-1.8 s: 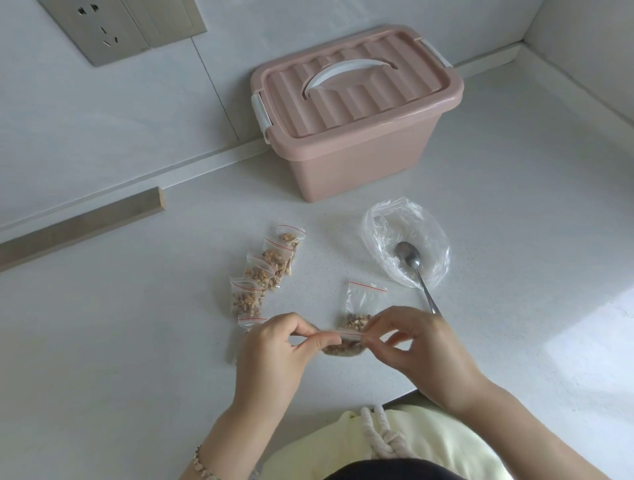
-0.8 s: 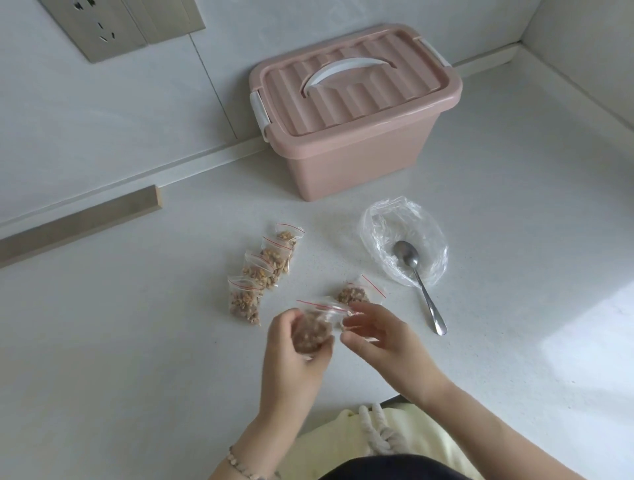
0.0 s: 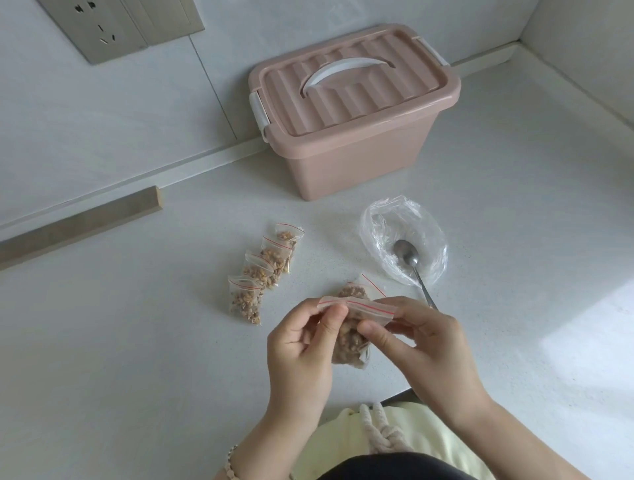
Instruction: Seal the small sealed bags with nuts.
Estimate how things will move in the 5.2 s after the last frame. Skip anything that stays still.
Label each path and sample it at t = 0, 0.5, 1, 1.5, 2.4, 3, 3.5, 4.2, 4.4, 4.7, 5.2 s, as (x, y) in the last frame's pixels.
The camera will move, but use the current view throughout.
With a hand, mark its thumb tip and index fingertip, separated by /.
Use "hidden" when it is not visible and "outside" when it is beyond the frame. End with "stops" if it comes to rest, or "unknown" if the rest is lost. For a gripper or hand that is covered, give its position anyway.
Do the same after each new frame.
small zip bag of nuts: (351, 335) (357, 341) (361, 346) (362, 348) (367, 337) (356, 346) (344, 329) (333, 287) (336, 279) stops
small zip bag of nuts: (246, 300) (246, 300) (246, 300) (246, 300) (246, 300) (246, 300) (246, 300) (242, 292) (243, 294) (279, 295) (374, 311)
left hand: (348, 301)/(357, 307) (369, 317)/(371, 309) (367, 318)/(374, 309) (371, 322)/(375, 306) (354, 319)/(360, 314) (356, 330)/(364, 333) (332, 312)/(333, 312) (275, 304)/(225, 282) (257, 297)/(237, 286) (303, 298)/(282, 281) (379, 298)/(385, 277)
right hand: (356, 322)/(352, 311) (370, 320)/(369, 318) (384, 321)/(377, 320) (374, 325)/(373, 324) (385, 319)/(380, 326) (361, 318)/(364, 318) (359, 306)/(374, 311) (345, 290)/(348, 310) (350, 298)/(354, 311) (327, 304)/(329, 294) (378, 294)/(378, 299)

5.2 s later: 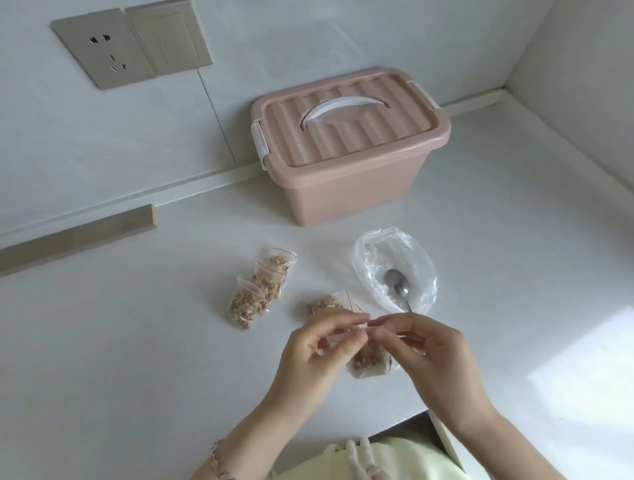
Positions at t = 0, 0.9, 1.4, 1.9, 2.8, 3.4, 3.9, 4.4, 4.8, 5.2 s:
small zip bag of nuts: (365, 353) (363, 373) (361, 377) (373, 381) (377, 367) (371, 370) (366, 375) (365, 371) (356, 378) (335, 368)
left hand: (370, 337)/(376, 315) (356, 327)/(367, 328) (349, 334)/(366, 330) (385, 355)/(390, 345) (357, 350)/(353, 349) (350, 344)/(351, 341) (353, 344)/(356, 333) (361, 347)/(363, 343) (353, 358)/(353, 353) (330, 351)/(331, 342)
right hand: (369, 331)/(368, 337) (380, 342)/(373, 345) (385, 339)/(378, 344) (385, 349)/(379, 353) (394, 333)/(391, 342) (391, 335)/(385, 345) (384, 335)/(380, 344) (374, 352)/(366, 352) (358, 357)/(360, 357) (354, 351)/(359, 356)

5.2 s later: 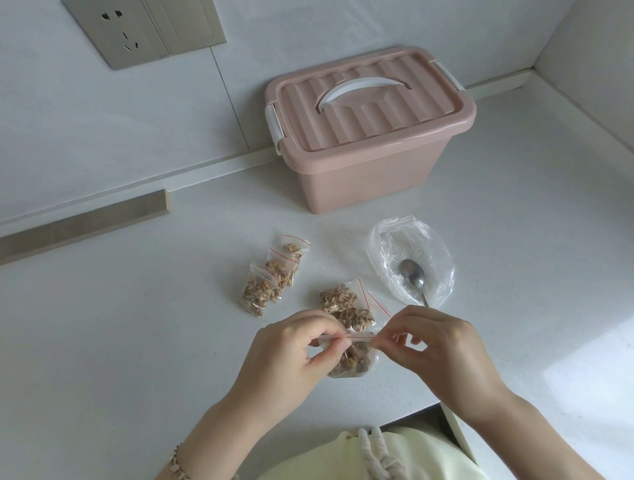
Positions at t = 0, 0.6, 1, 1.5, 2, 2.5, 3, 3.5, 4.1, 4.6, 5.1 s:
small zip bag of nuts: (353, 356) (332, 260) (339, 277) stops
small zip bag of nuts: (260, 291) (259, 277) (260, 285) (333, 299) (369, 330) (365, 347) (372, 353) (369, 354) (365, 355) (367, 346) (348, 351)
left hand: (348, 339)/(348, 330) (282, 283)/(269, 268) (272, 290)/(259, 289) (354, 316)/(338, 287) (371, 291)/(387, 297) (357, 293)/(380, 302) (388, 325)/(387, 307) (380, 320)/(383, 307) (388, 336)/(382, 325) (368, 342)/(361, 337) (341, 344)/(330, 345)
right hand: (372, 340)/(376, 345) (334, 260)/(338, 263) (357, 298)/(353, 290) (339, 308)/(339, 302) (376, 315)/(367, 310) (389, 317)/(385, 319) (396, 323)/(390, 324) (390, 327)/(381, 324) (382, 329)/(390, 336) (386, 333)/(391, 342) (364, 334)/(369, 341)

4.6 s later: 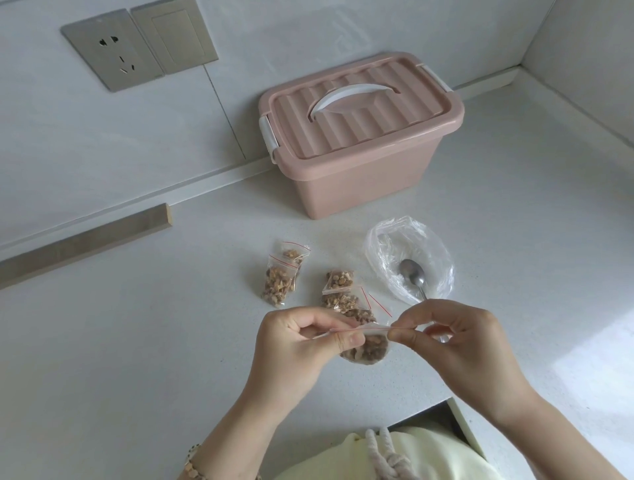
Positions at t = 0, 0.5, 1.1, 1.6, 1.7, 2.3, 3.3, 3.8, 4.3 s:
small zip bag of nuts: (366, 344) (348, 351) (310, 343) (330, 320) stops
small zip bag of nuts: (279, 280) (279, 280) (279, 280) (280, 274) (280, 277) (331, 309) (356, 346) (359, 348) (361, 352)
left hand: (366, 340)/(359, 336) (341, 344)/(330, 345) (293, 314)/(306, 309) (291, 281)/(264, 269) (287, 282)/(272, 279) (359, 324)/(333, 294) (362, 315)/(363, 312) (367, 316)/(367, 315) (371, 321)/(374, 321)
right hand: (384, 331)/(388, 339) (363, 334)/(368, 340) (321, 322)/(320, 329) (357, 315)/(353, 311) (363, 315)/(358, 308) (344, 303)/(338, 303) (383, 318)/(375, 325) (376, 319)/(374, 327) (368, 321)/(366, 325)

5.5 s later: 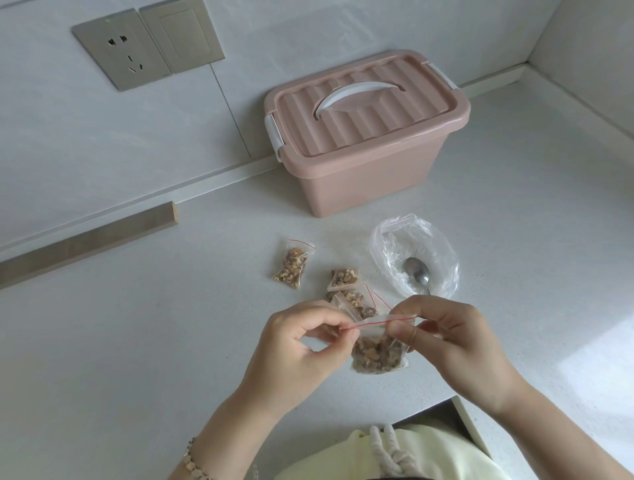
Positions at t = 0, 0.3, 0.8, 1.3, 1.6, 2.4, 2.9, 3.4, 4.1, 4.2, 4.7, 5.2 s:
small zip bag of nuts: (379, 347) (380, 346) (368, 352) (339, 344) (311, 317) (321, 290) stops
small zip bag of nuts: (293, 264) (293, 264) (293, 264) (293, 264) (293, 264) (297, 252) (372, 274) (377, 298) (369, 316) (368, 321) (363, 329) (367, 331)
left hand: (355, 328)/(357, 332) (359, 329)/(362, 330) (364, 339)/(363, 330) (325, 336)/(324, 331) (299, 304)/(301, 307) (302, 263)/(293, 259) (374, 289)/(362, 251) (368, 281)/(371, 269) (386, 304)/(385, 286) (377, 301)/(380, 282) (364, 299)/(369, 290) (379, 303)/(381, 292)
right hand: (387, 326)/(378, 330) (388, 326)/(378, 323) (366, 336)/(362, 336) (349, 333)/(351, 333) (327, 307)/(329, 312) (351, 298)/(351, 296) (383, 284)/(367, 271) (407, 290)/(386, 275) (388, 293)/(386, 295) (392, 296)/(382, 297) (384, 302)/(376, 308) (377, 304)/(375, 305)

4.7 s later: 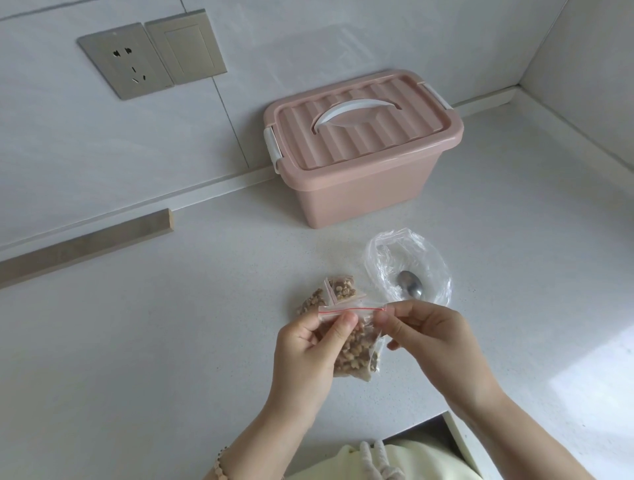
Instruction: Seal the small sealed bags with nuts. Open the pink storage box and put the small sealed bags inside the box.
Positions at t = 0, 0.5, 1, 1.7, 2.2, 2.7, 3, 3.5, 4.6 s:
small zip bag of nuts: (355, 343) (359, 345) (361, 347) (360, 343) (342, 359) (337, 358) (327, 364) (334, 357) hidden
pink storage box with lid: (362, 148) (362, 148) (362, 148) (362, 148) (362, 148) (362, 148) (362, 148) (362, 148) (369, 176)
left hand: (357, 313)/(362, 305) (371, 318)/(373, 307) (368, 323)/(377, 310) (351, 331)/(359, 333) (344, 341)/(350, 344) (320, 343)/(323, 347) (308, 346)/(312, 351) (287, 292)/(287, 275) (284, 171)/(277, 175)
right hand: (376, 317)/(368, 322) (369, 318)/(367, 319) (371, 320)/(368, 324) (365, 332)/(360, 332) (350, 333)/(348, 334) (362, 328)/(364, 333) (341, 347)/(341, 349) (382, 277)/(383, 271) (464, 145)/(480, 174)

